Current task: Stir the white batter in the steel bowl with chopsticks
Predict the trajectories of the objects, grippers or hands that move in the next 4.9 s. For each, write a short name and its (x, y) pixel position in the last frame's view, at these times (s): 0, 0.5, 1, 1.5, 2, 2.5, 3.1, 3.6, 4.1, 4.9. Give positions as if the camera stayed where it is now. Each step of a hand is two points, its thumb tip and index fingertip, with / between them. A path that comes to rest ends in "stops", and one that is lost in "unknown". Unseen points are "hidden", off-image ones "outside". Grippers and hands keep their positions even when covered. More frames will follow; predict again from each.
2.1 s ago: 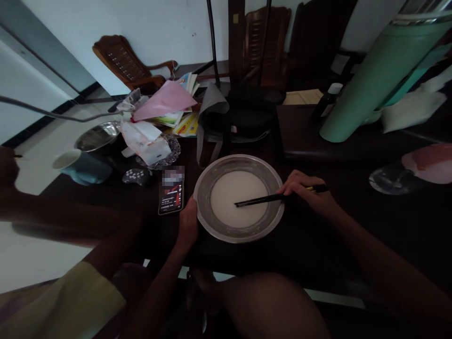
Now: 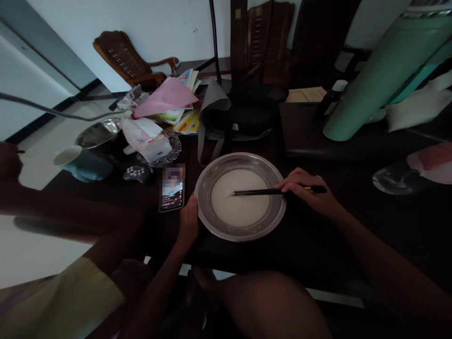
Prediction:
pair of black chopsticks: (280, 191) (289, 193) (278, 195) (289, 192) (278, 196) (286, 190) (282, 190) (286, 194) (281, 191) (288, 193)
right hand: (288, 186)/(283, 194) (295, 178)/(289, 193) (287, 187)/(283, 196) (293, 180)/(289, 193) (287, 188)/(283, 198) (291, 182)/(287, 193) (288, 185)/(284, 193) (292, 182)/(288, 195) (289, 184)/(285, 193) (293, 179)/(289, 193)

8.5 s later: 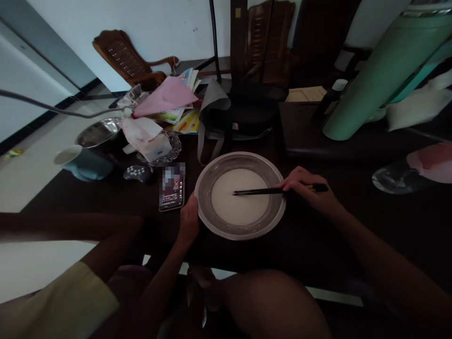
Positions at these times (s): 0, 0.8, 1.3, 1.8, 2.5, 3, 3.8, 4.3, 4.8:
left hand: (194, 195)/(206, 192) (195, 195)/(206, 192) (193, 195)/(201, 189) (193, 195)/(194, 200) (195, 194)/(198, 206) stops

